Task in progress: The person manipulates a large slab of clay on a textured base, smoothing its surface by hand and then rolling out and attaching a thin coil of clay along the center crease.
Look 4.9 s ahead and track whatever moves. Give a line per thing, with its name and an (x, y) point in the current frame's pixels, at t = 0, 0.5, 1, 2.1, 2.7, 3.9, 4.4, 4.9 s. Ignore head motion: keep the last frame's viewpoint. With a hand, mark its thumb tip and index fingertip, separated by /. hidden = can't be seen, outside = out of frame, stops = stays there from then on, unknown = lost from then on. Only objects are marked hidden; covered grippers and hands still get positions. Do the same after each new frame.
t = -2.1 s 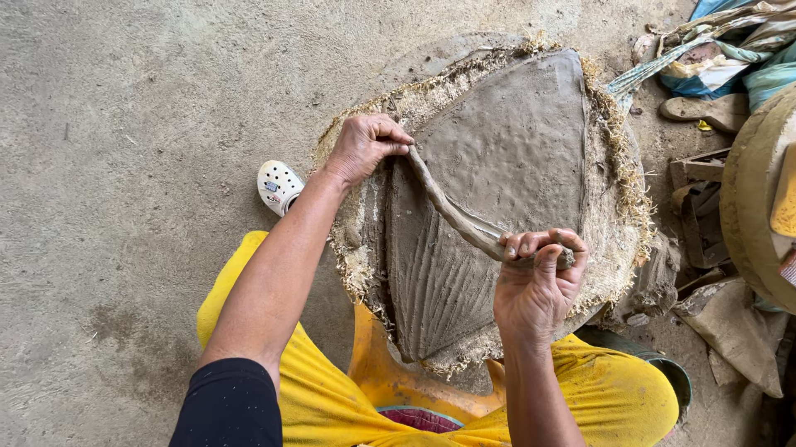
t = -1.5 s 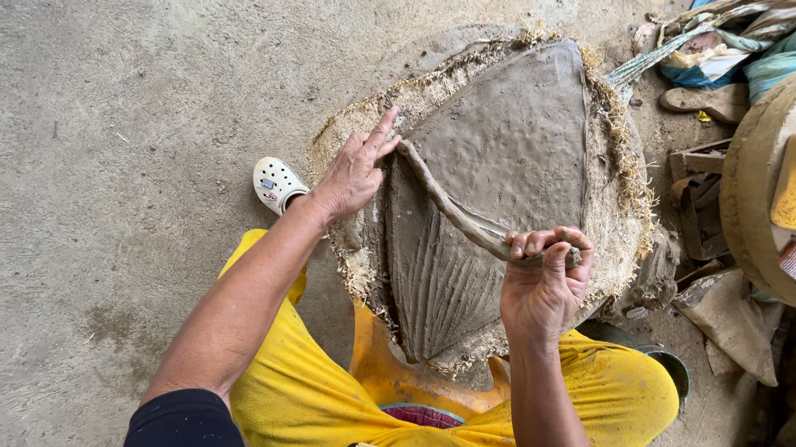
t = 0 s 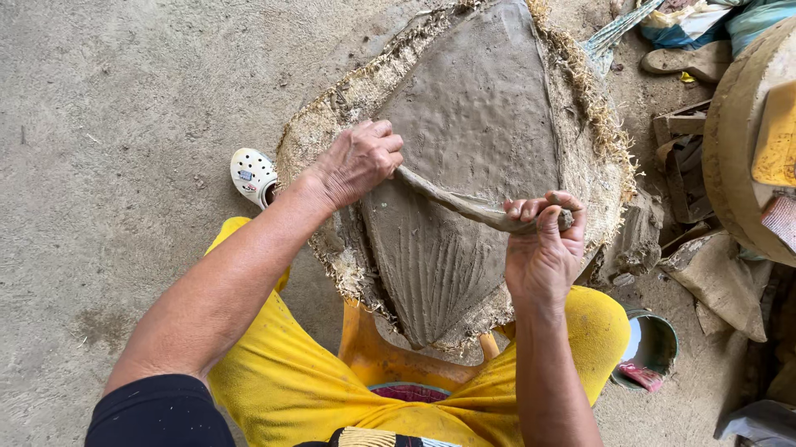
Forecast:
thin clay coil: (455, 204) (460, 203) (456, 197) (448, 199) (432, 191) (417, 192) (411, 189) (408, 192)
diamond-shaped clay slab: (460, 168) (464, 169) (460, 166) (461, 171) (453, 164) (440, 165) (434, 160) (434, 164)
frayed burlap-covered board: (455, 174) (457, 175) (455, 173) (458, 177) (450, 172) (436, 170) (431, 167) (427, 169)
left hand: (391, 161)/(389, 160) (402, 175)/(405, 167) (426, 186)/(423, 178) (449, 212)/(454, 187) (461, 206)/(457, 197) (490, 212)/(488, 199) (501, 214)/(499, 198) (513, 214)/(510, 196)
right hand: (556, 212)/(553, 196) (558, 210)/(555, 196) (564, 201)/(563, 188) (542, 201)/(544, 189) (535, 210)/(540, 197) (545, 203)/(542, 194) (549, 202)/(546, 192) (554, 203)/(553, 191)

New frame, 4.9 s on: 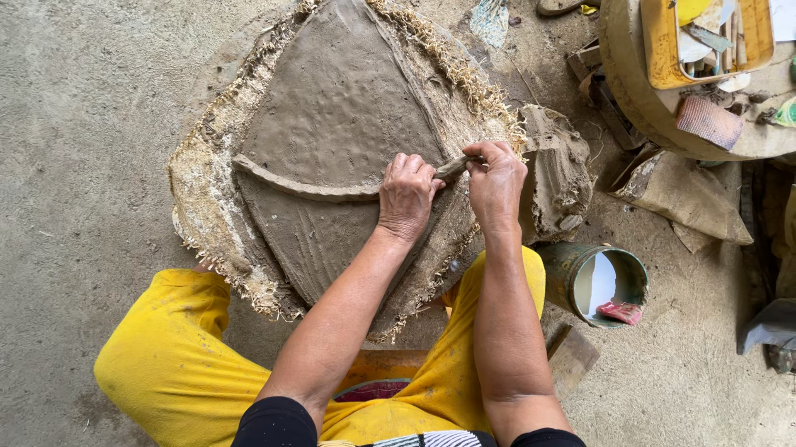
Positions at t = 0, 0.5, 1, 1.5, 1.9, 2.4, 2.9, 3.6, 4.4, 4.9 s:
thin clay coil: (341, 194) (339, 195) (351, 187) (343, 179) (343, 179) (343, 179) (350, 180) (350, 173) (343, 167) (342, 172)
frayed burlap-covered board: (345, 168) (345, 168) (353, 164) (342, 155) (345, 154) (349, 159) (351, 164) (358, 158) stops
left hand: (442, 185)/(432, 169) (448, 175)/(440, 167) (210, 196)/(191, 185) (219, 201)/(197, 190) (225, 202)/(202, 188) (227, 206)/(202, 192) (226, 204)/(202, 189) (226, 220)/(215, 219) (213, 201)/(212, 204) (218, 195)/(211, 200)
right hand: (469, 162)/(463, 151) (471, 161)/(464, 149) (462, 170)/(451, 152) (564, 133)/(560, 123) (568, 189)/(607, 144) (419, 202)/(448, 160) (463, 174)/(462, 159) (455, 181)/(466, 148) (445, 188)/(475, 127) (431, 203)/(471, 121)

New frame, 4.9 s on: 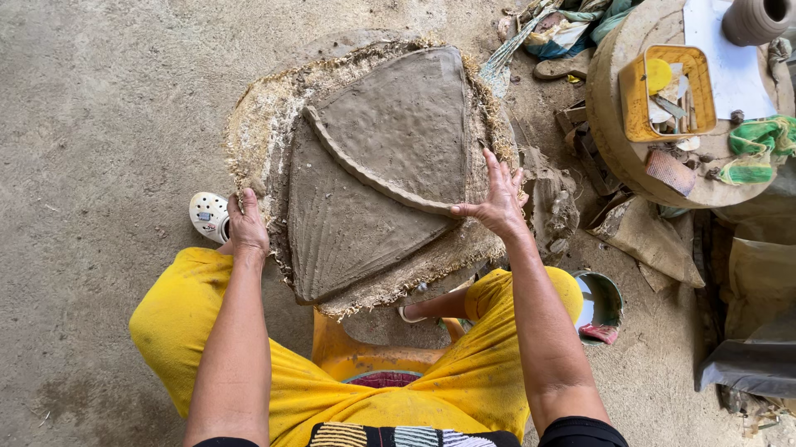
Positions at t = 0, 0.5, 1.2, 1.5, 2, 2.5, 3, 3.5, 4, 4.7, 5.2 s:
left hand: (248, 188)/(231, 196) (248, 188)/(229, 195) (250, 189)/(232, 194) (252, 191)/(233, 196) (254, 192)/(234, 197) (257, 198)/(236, 204) (258, 201)/(238, 205) (259, 204)/(242, 209) (261, 207)/(246, 209) (264, 213)/(262, 214) (268, 219)/(260, 218)
right hand: (450, 214)/(489, 148) (449, 208)/(489, 147) (439, 213)/(481, 147) (443, 189)/(497, 131) (428, 206)/(476, 140) (426, 192)/(485, 128) (419, 198)/(471, 133) (411, 198)/(462, 131) (411, 187)/(460, 123) (403, 188)/(447, 121) (403, 178)/(451, 114)

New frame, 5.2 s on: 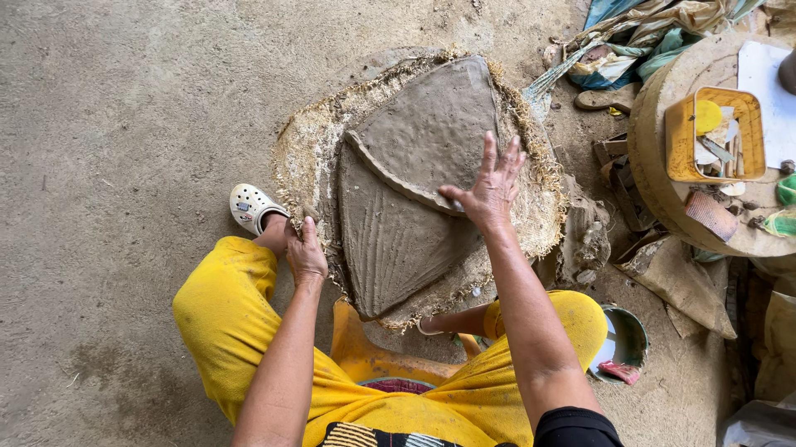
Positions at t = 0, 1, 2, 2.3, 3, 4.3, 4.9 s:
thin clay coil: (415, 192) (421, 195) (425, 197) (428, 198) (431, 199) stops
left hand: (307, 217)/(298, 215) (316, 232)/(290, 230) (329, 253)/(305, 254) (333, 258)/(311, 258) (347, 268)/(323, 268) (373, 287)/(342, 285) (387, 292)/(354, 292)
right hand: (440, 190)/(495, 132) (425, 200)/(471, 126) (420, 190)/(469, 119) (416, 199)/(457, 119) (412, 199)/(445, 119) (393, 190)/(429, 113) (385, 194)/(414, 118)

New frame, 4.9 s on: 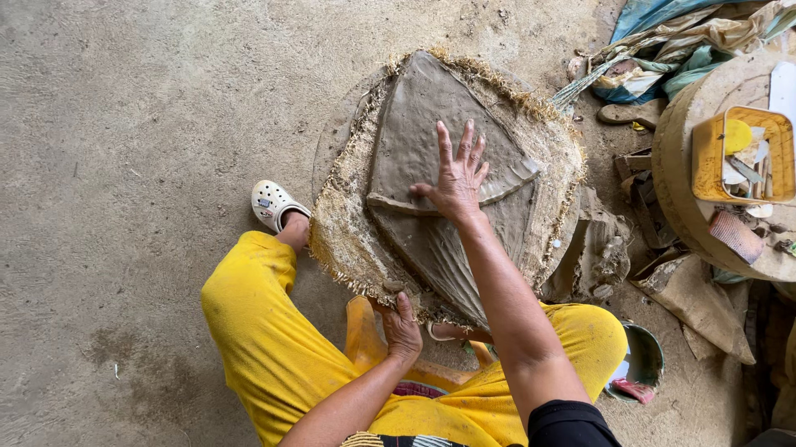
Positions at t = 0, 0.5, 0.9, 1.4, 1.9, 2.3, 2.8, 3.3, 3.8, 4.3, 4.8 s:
left hand: (403, 294)/(370, 292) (413, 299)/(375, 300) (418, 301)/(380, 306) (424, 301)/(406, 309) (425, 303)/(417, 319) (427, 303)/(417, 316) (427, 305)/(434, 326) (400, 350)/(389, 355) (320, 197)/(313, 201) (322, 204)/(318, 213) (327, 218)/(324, 226)
right hand: (408, 196)/(442, 124) (408, 197)/(442, 125) (402, 215)/(432, 136) (392, 218)/(419, 136) (386, 216)/(417, 138) (381, 197)/(418, 123) (390, 165)/(413, 115) (560, 188)/(562, 179) (535, 174)/(540, 156) (526, 173)/(532, 165) (492, 190)/(496, 181)

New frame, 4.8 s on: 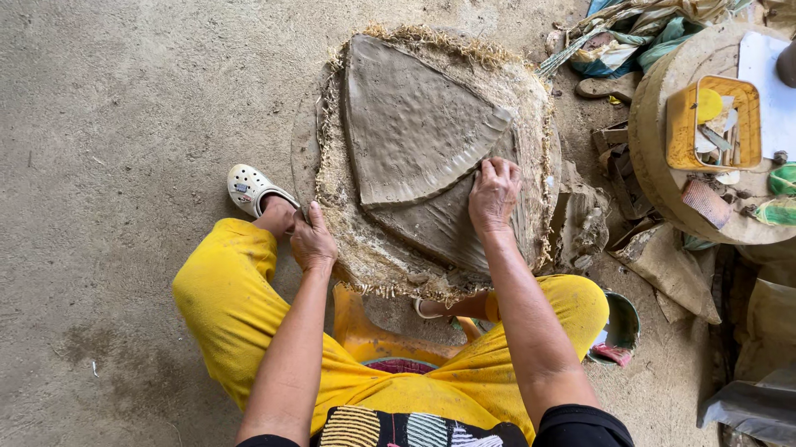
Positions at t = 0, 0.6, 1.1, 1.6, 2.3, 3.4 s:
left hand: (313, 202)/(309, 210) (325, 224)/(310, 224) (334, 231)/(322, 237) (322, 213)/(302, 214) (312, 194)/(305, 204) (355, 249)/(335, 250)
right hand: (481, 171)/(485, 161) (435, 210)/(445, 193) (360, 254)/(364, 254) (516, 147)/(519, 131) (508, 120)/(513, 105) (447, 183)/(454, 171)

